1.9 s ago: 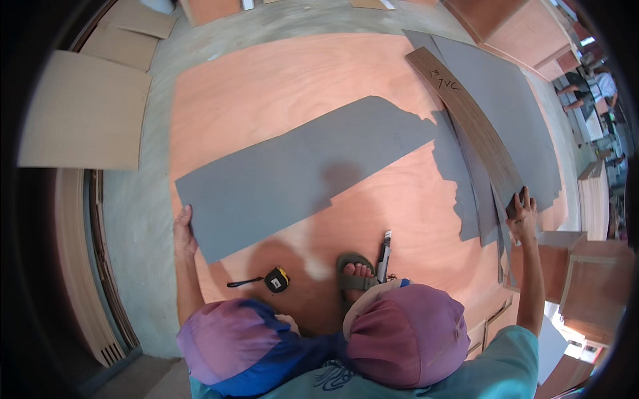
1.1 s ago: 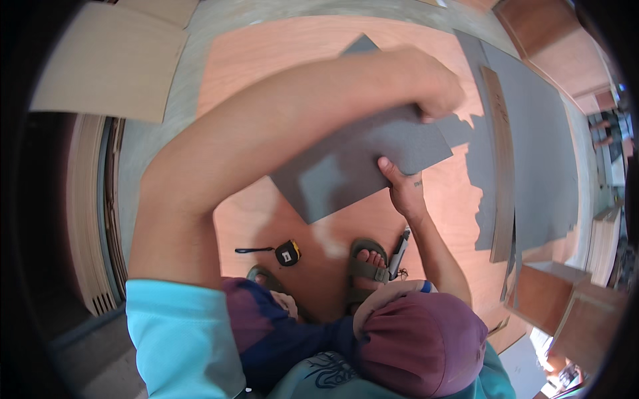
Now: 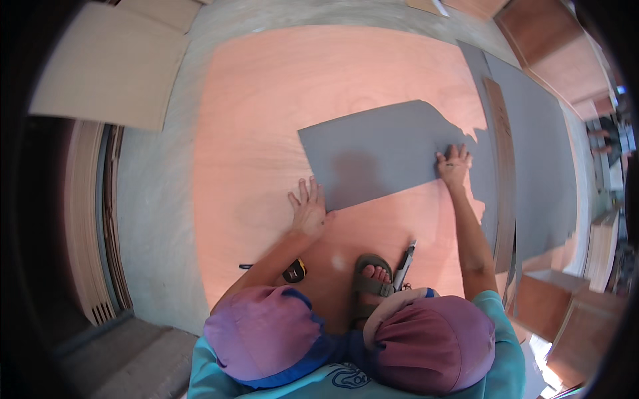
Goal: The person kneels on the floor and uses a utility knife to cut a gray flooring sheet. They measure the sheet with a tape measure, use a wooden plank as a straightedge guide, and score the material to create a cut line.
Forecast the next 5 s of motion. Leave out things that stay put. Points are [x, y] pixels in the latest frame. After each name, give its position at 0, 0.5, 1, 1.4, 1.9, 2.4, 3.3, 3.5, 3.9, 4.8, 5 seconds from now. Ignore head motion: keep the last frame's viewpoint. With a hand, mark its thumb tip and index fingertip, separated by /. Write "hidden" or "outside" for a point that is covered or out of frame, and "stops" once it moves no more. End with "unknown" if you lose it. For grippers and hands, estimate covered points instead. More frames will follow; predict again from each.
rectangular gray sheet: [369, 155] [370, 156] [311, 175] [289, 186] [289, 184] [285, 186] [293, 182] [296, 179] [288, 182] stops
gray sheet with jagged end: [443, 132] [440, 152] [425, 163] [367, 169] [356, 173] [353, 177] [394, 166] [399, 164] [381, 173] [356, 173] [361, 171]
left hand: [332, 214]/[315, 186] [331, 215]/[314, 189] [261, 237]/[245, 212] [253, 247]/[235, 223] [258, 245]/[240, 224] [255, 246]/[238, 228] [248, 245]/[232, 228] [248, 244]/[233, 226] [252, 240]/[234, 222] [249, 244]/[245, 237] [248, 243]/[244, 236]
right hand: [439, 153]/[451, 146] [431, 128]/[443, 115] [380, 151]/[389, 135] [357, 208]/[355, 171] [365, 208]/[363, 170] [361, 208]/[360, 171] [367, 202]/[358, 178] [369, 200]/[360, 178] [364, 201]/[356, 175] [366, 199]/[361, 178] [368, 200]/[362, 179]

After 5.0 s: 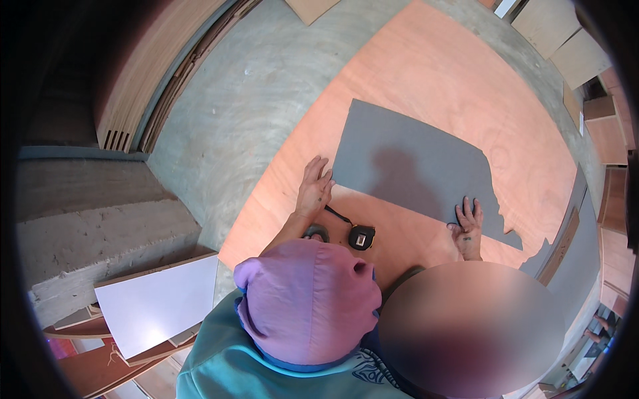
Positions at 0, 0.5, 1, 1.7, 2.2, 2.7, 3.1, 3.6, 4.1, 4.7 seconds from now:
utility knife: [436, 297] [436, 297] [436, 297] [436, 297] [436, 297] [440, 287] [480, 183] [476, 166] [477, 162] [466, 209]
left hand: [331, 180]/[332, 172] [329, 181]/[329, 171] [324, 178]/[321, 161] [431, 194]/[448, 165] [437, 209]/[457, 171] [438, 206]/[458, 161] stops
right hand: [449, 226]/[458, 207] [447, 225]/[455, 207] [446, 225]/[461, 207] [441, 221]/[456, 203] [453, 236]/[467, 220] [427, 290]/[448, 283] [474, 186]/[476, 183] [473, 166]/[474, 166] [472, 165]/[475, 166] [460, 221]/[461, 218]

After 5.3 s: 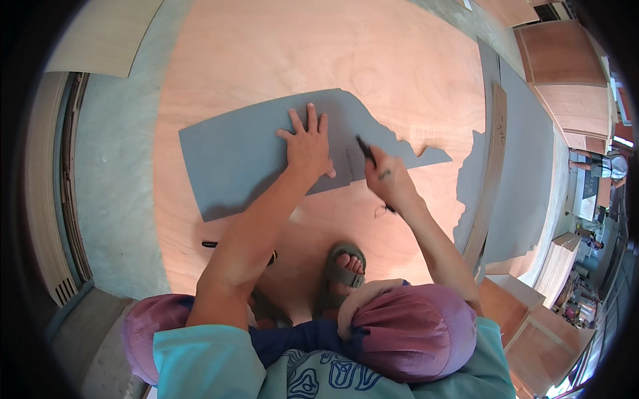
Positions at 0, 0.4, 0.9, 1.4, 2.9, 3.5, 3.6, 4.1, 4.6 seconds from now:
utility knife: [369, 157] [339, 105] [340, 106] [341, 109] [376, 188] [365, 185] [362, 158] [346, 130] [343, 123]
left hand: [326, 173]/[318, 115] [328, 174]/[315, 116] [328, 174]/[317, 117] [329, 178]/[320, 120] [329, 143]/[315, 114] [321, 132]/[308, 110] [319, 133]/[307, 111] [322, 127]/[309, 111] [319, 105]/[305, 89]
right hand: [368, 162]/[366, 155] [338, 109]/[342, 108] [339, 111]/[343, 111] [341, 121]/[346, 119] [373, 189]/[368, 181] [360, 196]/[367, 195] [354, 169]/[361, 173] [340, 137]/[347, 141] [340, 135]/[347, 139]

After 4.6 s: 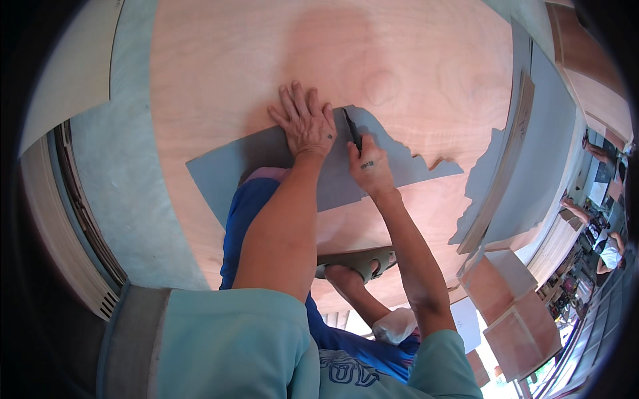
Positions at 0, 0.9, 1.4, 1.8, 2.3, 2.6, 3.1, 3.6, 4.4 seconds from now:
utility knife: [355, 136] [367, 198] [370, 220] [359, 135] [355, 135] [354, 134] [366, 186] [371, 222] [355, 133]
right hand: [352, 144]/[359, 145] [364, 204]/[373, 206] [370, 228]/[378, 231] [356, 145]/[365, 149] [350, 144]/[359, 148] [350, 150]/[360, 153] [362, 195]/[371, 198] [371, 236]/[380, 239] [349, 144]/[358, 148]

